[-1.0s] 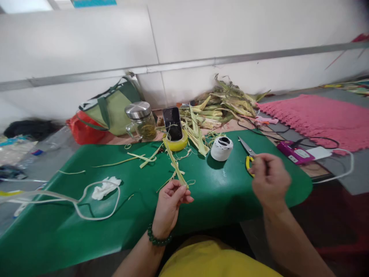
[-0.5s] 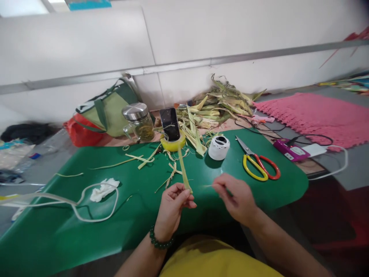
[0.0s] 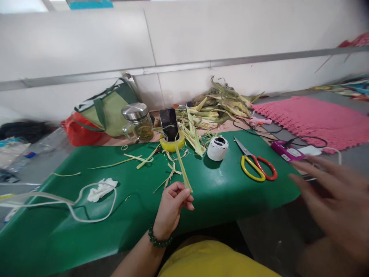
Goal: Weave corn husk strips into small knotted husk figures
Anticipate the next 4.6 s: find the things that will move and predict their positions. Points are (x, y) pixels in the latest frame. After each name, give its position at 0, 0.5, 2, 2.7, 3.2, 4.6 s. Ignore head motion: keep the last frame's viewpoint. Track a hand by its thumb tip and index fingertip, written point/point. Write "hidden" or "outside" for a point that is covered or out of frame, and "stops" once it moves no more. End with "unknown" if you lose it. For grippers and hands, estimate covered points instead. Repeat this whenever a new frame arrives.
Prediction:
pale green corn husk strip: (183, 170) (196, 178) (192, 173) (198, 172) (195, 174) (202, 171)
left hand: (194, 189)/(185, 194) (203, 200)/(197, 204) (198, 190)/(192, 198) (193, 185)/(196, 195) (198, 188)/(192, 196) (200, 189)/(197, 191)
right hand: (295, 175)/(293, 166) (202, 204)/(202, 197) (194, 198)/(195, 187) (197, 191)/(200, 195) (196, 196)/(197, 192) (198, 186)/(200, 191)

